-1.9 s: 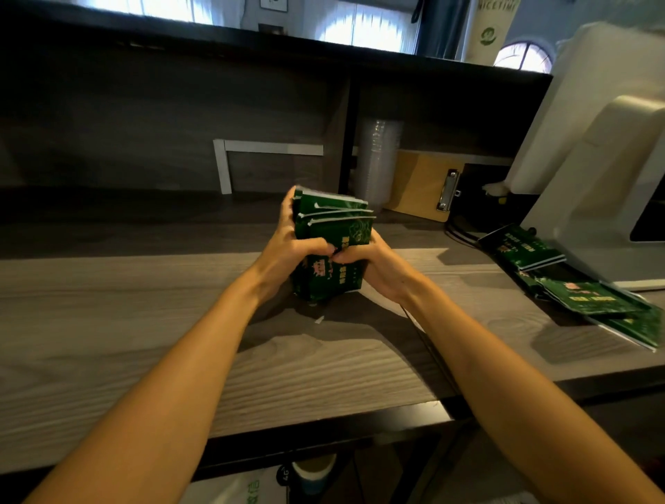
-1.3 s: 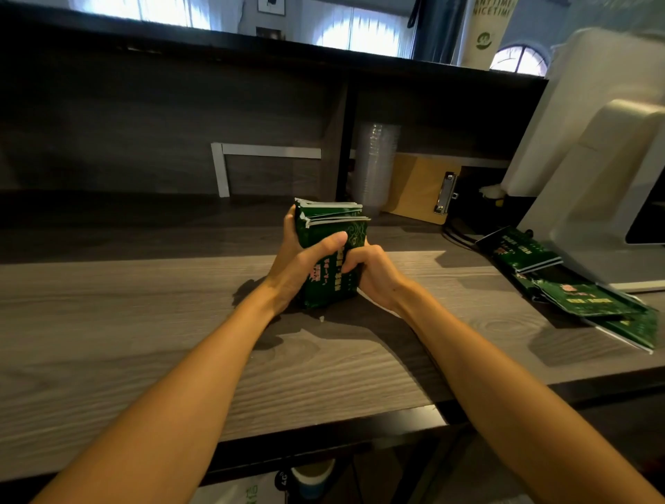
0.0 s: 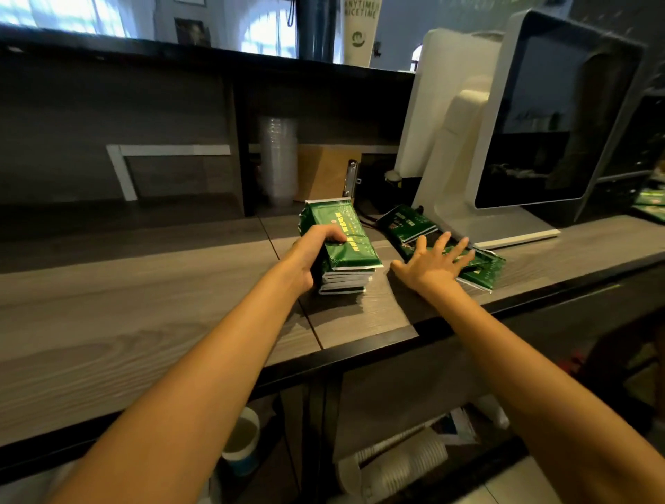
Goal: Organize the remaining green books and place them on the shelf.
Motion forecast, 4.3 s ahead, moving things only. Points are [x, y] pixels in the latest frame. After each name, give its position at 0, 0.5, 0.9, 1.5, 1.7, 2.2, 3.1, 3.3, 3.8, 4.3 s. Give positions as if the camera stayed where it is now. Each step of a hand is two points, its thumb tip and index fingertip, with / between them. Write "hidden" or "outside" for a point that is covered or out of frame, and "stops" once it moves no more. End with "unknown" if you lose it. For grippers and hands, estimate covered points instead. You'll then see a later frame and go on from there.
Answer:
thick stack of green booklets: [341, 247] [335, 245] [266, 232] [201, 241] [212, 241] [221, 237] [205, 236] [204, 233] [185, 231] [212, 242]
green booklet with yellow lettering: [445, 253] [427, 249] [322, 239] [202, 208] [192, 210] [202, 219] [180, 217] [177, 216] hidden hidden
green booklet with yellow lettering: hidden hidden hidden [323, 237] [323, 237] [323, 237] [261, 245] [259, 240] [202, 211] [193, 247]
left hand: [348, 246]/[351, 244] [342, 240]/[345, 240] [272, 228]/[276, 224] [205, 220]/[217, 225] [195, 196]/[226, 214] [223, 226]/[233, 226] [207, 225]/[216, 228] [206, 226]/[212, 225] [199, 231]/[197, 221] [206, 215]/[185, 186]
right hand: [392, 259]/[423, 236] [387, 258]/[395, 239] [325, 256]/[317, 237] [255, 242]/[238, 220] [261, 246]/[229, 212] [291, 232]/[287, 215] [256, 254]/[304, 240] [266, 245]/[302, 231] [233, 236]/[237, 225] [225, 267]/[223, 223]

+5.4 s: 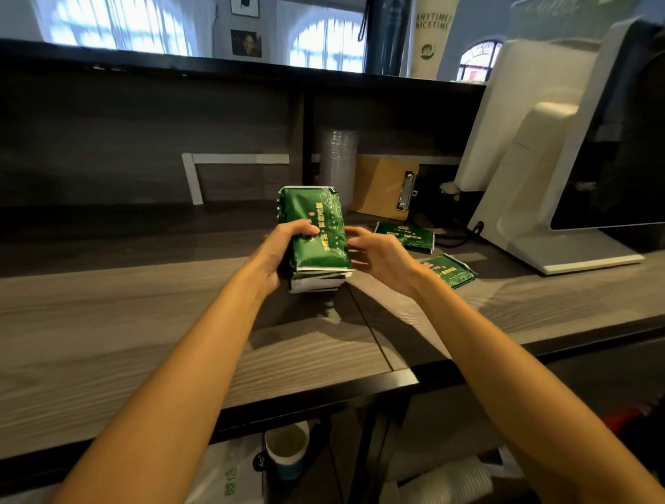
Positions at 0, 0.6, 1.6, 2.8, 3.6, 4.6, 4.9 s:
thick stack of green booklets: [315, 239] [338, 241] [297, 233] [322, 222] [280, 234] [218, 253] [241, 270]
green booklet with yellow lettering: [317, 229] [346, 224] [299, 217] hidden hidden hidden hidden
green booklet with yellow lettering: [449, 271] [407, 278] [339, 204] [327, 202] [280, 212] hidden hidden
green booklet with yellow lettering: [405, 236] [405, 236] [405, 236] [404, 234] [368, 266] [262, 254] [254, 283]
left hand: [319, 234]/[324, 227] [342, 230]/[347, 229] [312, 219]/[302, 219] [329, 209]/[327, 214] [283, 220]/[291, 224] [237, 265]/[200, 228] [232, 303]/[221, 228]
right hand: [342, 244]/[330, 237] [396, 280]/[410, 249] [350, 212]/[353, 202] [379, 243]/[396, 226] [346, 255]/[394, 238] [269, 266]/[272, 243] [256, 300]/[247, 252]

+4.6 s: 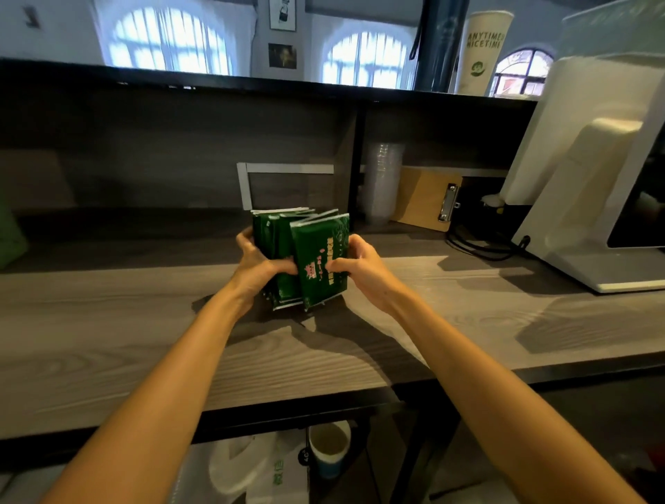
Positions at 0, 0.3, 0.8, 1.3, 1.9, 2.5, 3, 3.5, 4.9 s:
thick stack of green booklets: [279, 257] [302, 274] [299, 273] [302, 275] [276, 231] outside hidden hidden outside
green booklet with yellow lettering: [322, 260] [317, 286] [301, 281] [304, 286] [273, 216] outside hidden hidden hidden
left hand: [296, 268]/[264, 233] [297, 304]/[283, 234] [300, 281]/[287, 227] [316, 284]/[281, 221] [275, 232]/[264, 210] outside unknown
right hand: [324, 270]/[328, 249] [315, 302]/[304, 257] [307, 290]/[298, 239] [301, 309]/[295, 256] [283, 246]/[285, 220] outside unknown

